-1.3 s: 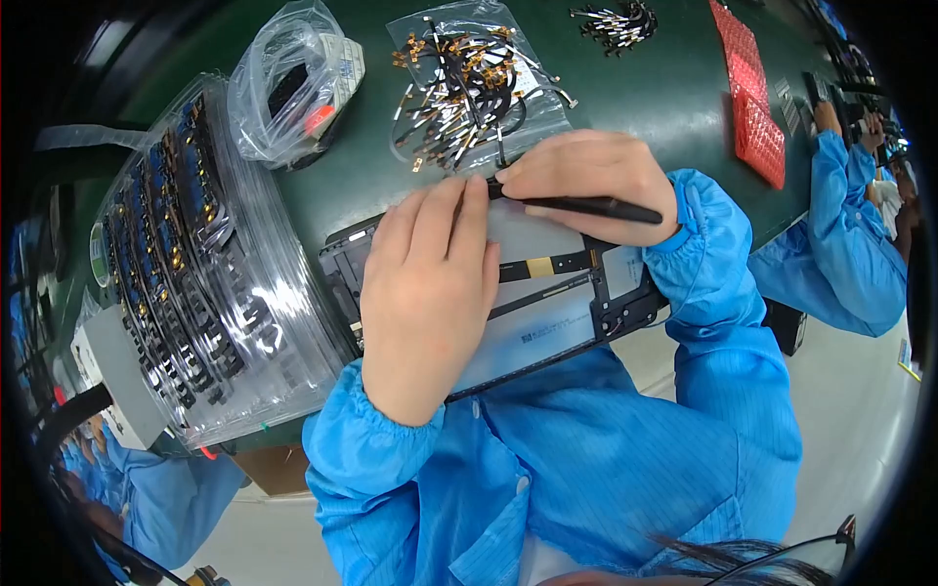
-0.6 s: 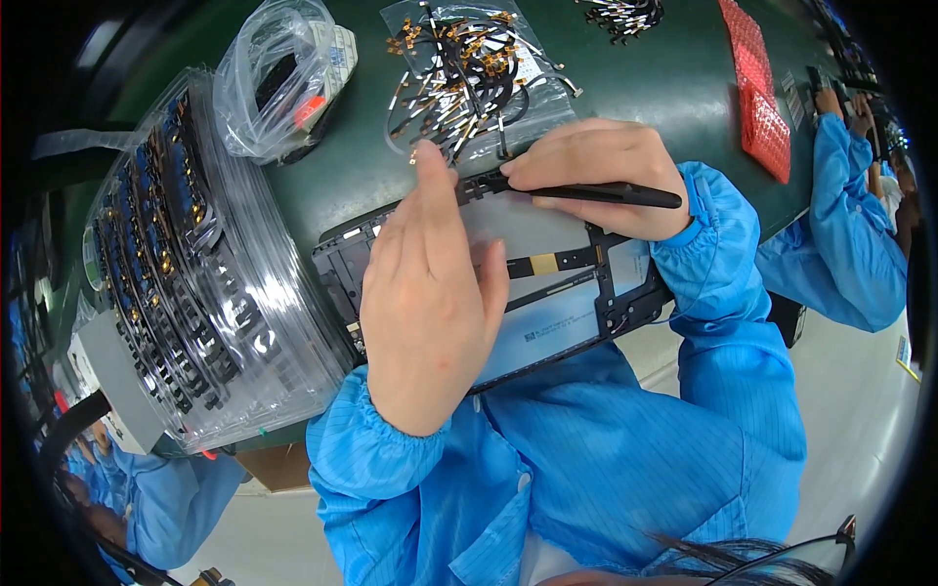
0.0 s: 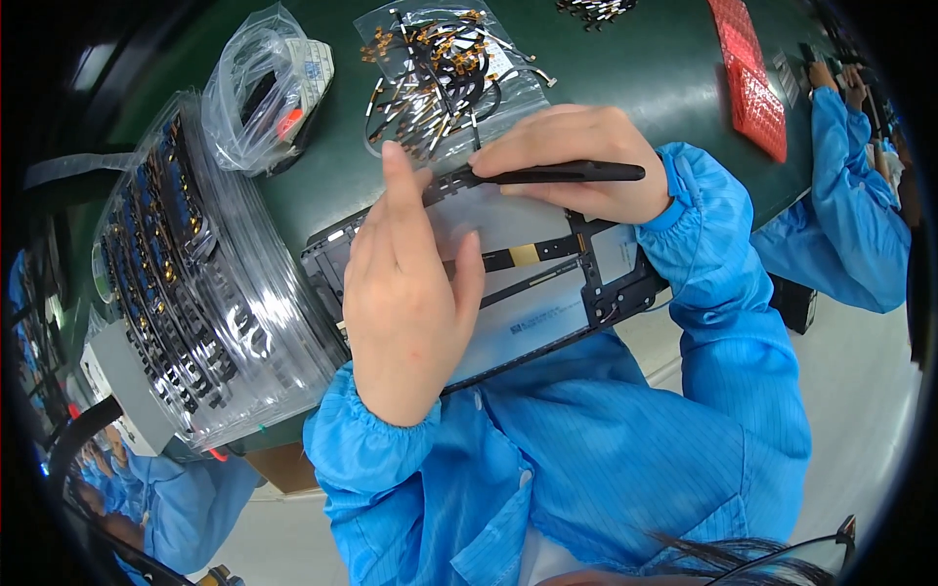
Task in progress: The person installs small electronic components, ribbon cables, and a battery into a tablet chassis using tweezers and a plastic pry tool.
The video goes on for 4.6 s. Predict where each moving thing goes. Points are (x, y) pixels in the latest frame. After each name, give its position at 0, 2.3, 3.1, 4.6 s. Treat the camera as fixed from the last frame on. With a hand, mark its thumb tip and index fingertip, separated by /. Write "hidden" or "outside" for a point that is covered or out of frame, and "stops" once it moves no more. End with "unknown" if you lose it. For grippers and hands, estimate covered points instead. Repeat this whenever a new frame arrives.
black tweezers: (564, 173) (787, 395) (558, 378) (524, 469)
black ribbon cable with blue circuit board: hidden (178, 181) (494, 448) (447, 440)
left hand: (457, 241)/(389, 149) (145, 154)/(142, 144) (485, 479)/(493, 482) (275, 527)/(266, 527)
right hand: (521, 193)/(487, 165) (755, 344)/(753, 352) (482, 424)/(446, 405) (483, 446)/(456, 441)

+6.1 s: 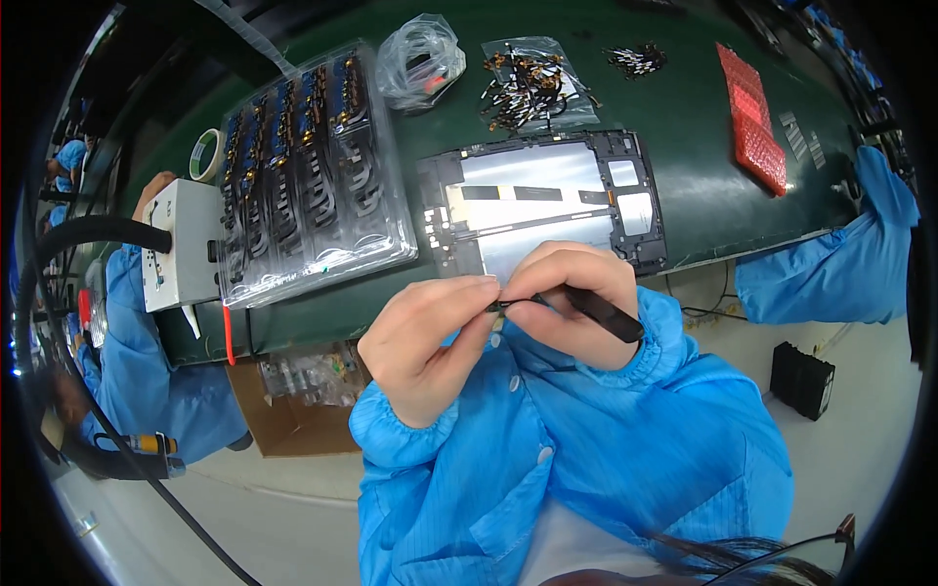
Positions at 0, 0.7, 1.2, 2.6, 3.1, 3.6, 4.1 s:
black tweezers: (594, 309) (561, 362) (578, 374) (650, 82) (771, 113) (564, 194) (555, 209)
black ribbon cable with blue circuit board: (506, 305) (483, 267) (485, 310) (629, 108) (702, 90) (528, 142) (526, 147)
left hand: (490, 306)/(487, 286) (475, 277)/(464, 261) (313, 278)/(308, 270) (501, 168)/(504, 119) (505, 177)/(523, 145) (499, 176)/(493, 114) (501, 177)/(501, 115)
right hand: (513, 325)/(501, 287) (499, 299)/(497, 277) (498, 329)/(490, 304) (628, 86)/(621, 69) (712, 68)/(711, 58) (561, 161)/(551, 145) (558, 179)/(544, 157)

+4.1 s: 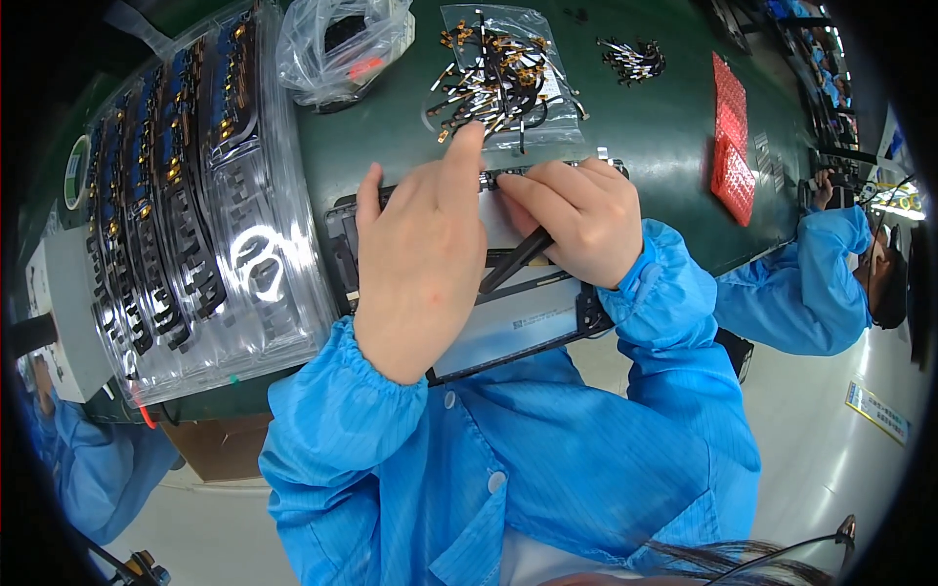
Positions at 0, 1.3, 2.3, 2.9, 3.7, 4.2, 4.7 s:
black tweezers: (519, 256) (651, 190) (620, 211) (688, 224) (510, 220) (546, 207) hidden
black and silver tablet chassis: (487, 278) (487, 278) (487, 278) (487, 278) (479, 281) (519, 297) (786, 387)
black ribbon cable with blue circuit board: (495, 179) (566, 181) (560, 178) stops
left hand: (454, 214)/(469, 129) (473, 253)/(489, 200) (478, 270)/(505, 220) (486, 256)/(503, 207) (486, 362)/(517, 334) (544, 341)/(557, 307) (668, 389)/(751, 397)
right hand: (525, 213)/(513, 186) (614, 181)/(614, 154) (610, 185)/(616, 162) (657, 181)/(663, 158) (538, 200)/(500, 169) (573, 209)/(528, 170) (635, 331)/(734, 258)

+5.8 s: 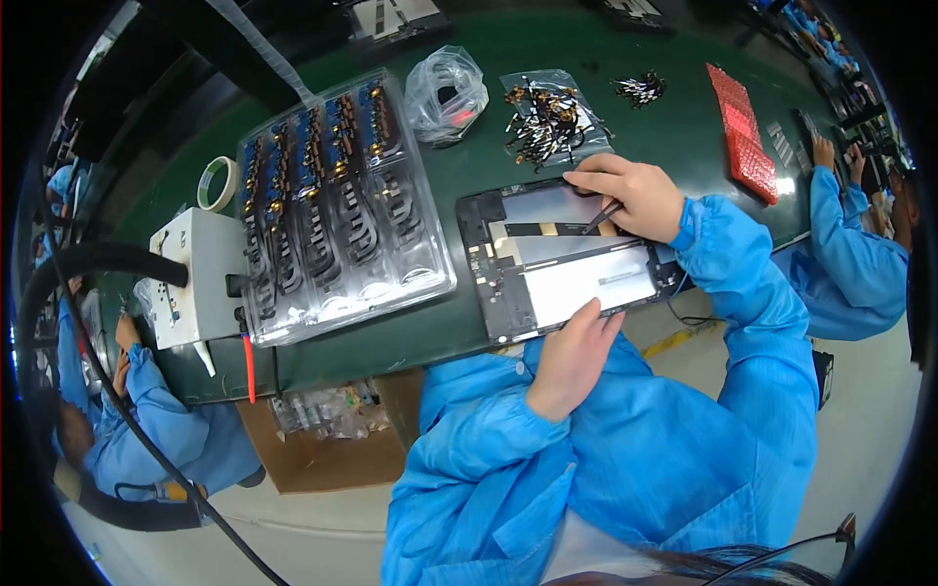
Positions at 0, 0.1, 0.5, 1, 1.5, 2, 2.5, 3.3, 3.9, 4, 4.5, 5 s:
black tweezers: (604, 214) (599, 224) (682, 215) hidden hidden hidden (644, 23) (648, 4) (748, 288) (765, 269) (706, 280) (642, 291)
black and silver tablet chassis: (564, 256) (567, 252) (584, 230) (653, 156) outside outside (421, 7) stops
black and silver tablet chassis: (635, 10) (635, 10) (635, 10) (635, 10) (635, 10) (635, 10) outside outside (678, 197) (678, 239) (632, 272) (587, 250)
left hand: (589, 306)/(597, 281) (587, 345)/(604, 320) (487, 351)/(466, 316) (554, 325)/(548, 274) (658, 335)/(674, 325) (662, 341)/(672, 337) (672, 341)/(692, 330) (650, 296)/(669, 282) (637, 247)/(615, 196) (613, 275)/(608, 224) (543, 339)/(529, 288) (515, 341)/(521, 316)
right hand: (607, 204)/(572, 176) (604, 210)/(571, 181) (683, 215)/(661, 172) (758, 196)/(736, 173) (583, 4)/(588, 14) (553, 14)/(565, 22) (618, 24)/(622, 30) (610, 0)/(620, 9) (776, 261)/(735, 226) (788, 242)/(732, 215) (672, 286)/(663, 276) (618, 296)/(602, 313)

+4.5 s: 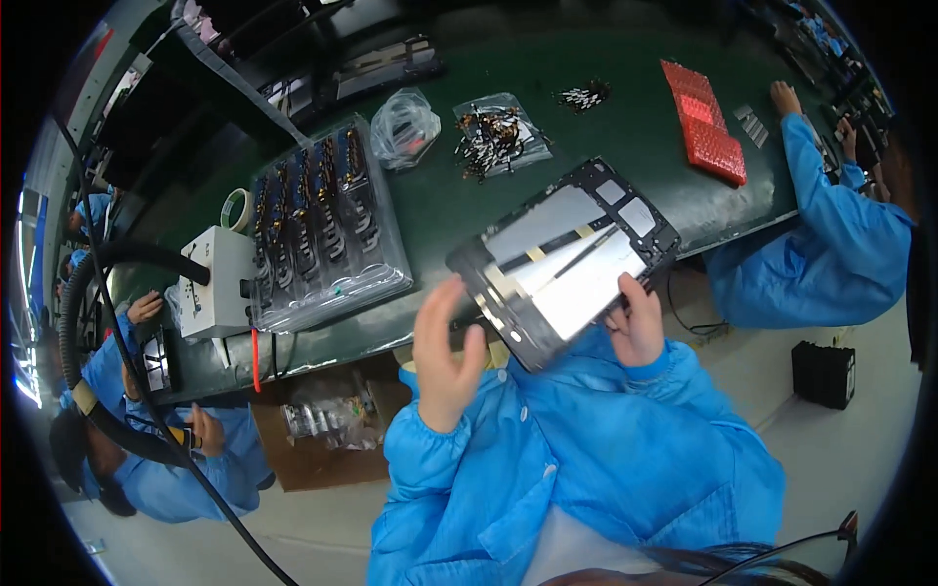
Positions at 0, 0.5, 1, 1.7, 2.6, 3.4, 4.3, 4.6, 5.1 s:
black tweezers: (660, 265) (596, 285) (626, 298) (443, 70) (433, 115) (586, 258) (368, 398) (342, 414) (602, 124)
black and silver tablet chassis: (564, 261) (521, 245) (505, 243) stops
left hand: (480, 326)/(460, 279) (472, 336)/(469, 311) (442, 366)/(447, 350) (411, 366)/(415, 358) (399, 363)/(397, 358) (366, 379)/(363, 371) (274, 411)/(268, 398) (295, 408)/(290, 395) (489, 252)/(495, 222)
right hand: (623, 275)/(614, 267) (571, 291)/(560, 310) (585, 293)/(571, 293) (408, 80)/(422, 99) (422, 132)/(419, 124) (497, 269)/(470, 247) (238, 471)/(243, 469) (322, 440)/(321, 438) (563, 144)/(555, 127)

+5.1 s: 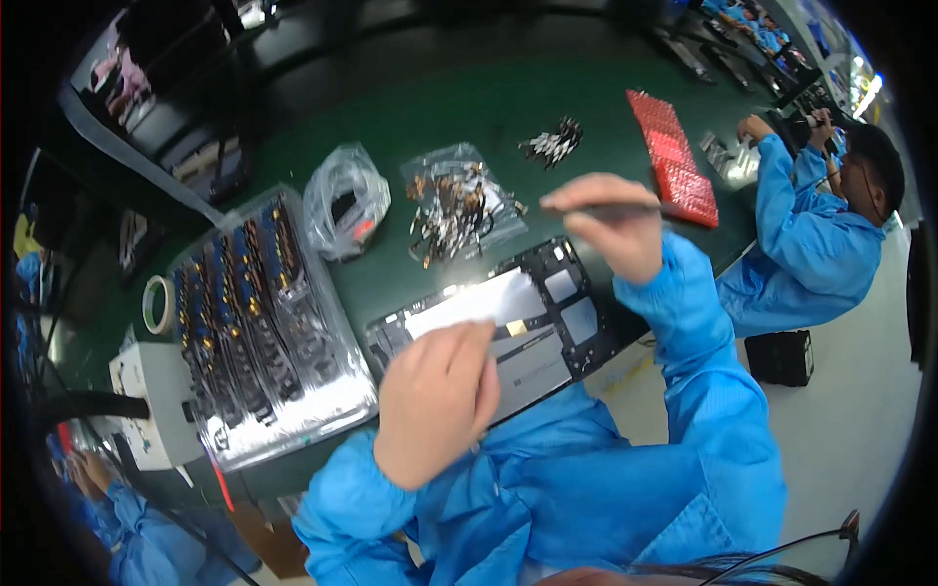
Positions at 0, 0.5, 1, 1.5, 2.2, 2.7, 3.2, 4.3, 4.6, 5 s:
black tweezers: (616, 209) (535, 249) (538, 252) (539, 251) (710, 298) (661, 444) (650, 415) (512, 432) (513, 452) (500, 484)
black ribbon cable with blue circuit board: hidden hidden hidden hidden (285, 276) (287, 233) (268, 212) (447, 374) (456, 382) (439, 475)
left hand: (479, 367)/(484, 333) (464, 328)/(458, 286) (474, 330)/(463, 279) (478, 339)/(454, 279) (504, 423)/(507, 398) (261, 200)/(259, 194) (227, 209)/(220, 191) (430, 426)/(432, 408) (427, 441)/(434, 419) (329, 548)/(327, 548)
right hand: (565, 232)/(555, 210) (505, 276)/(493, 263) (507, 279)/(494, 264) (509, 278)/(496, 266) (686, 304)/(676, 303) (597, 430)/(598, 445) (580, 419)/(573, 436) (456, 427)/(445, 406) (464, 437)/(452, 416) (455, 462)/(438, 447)

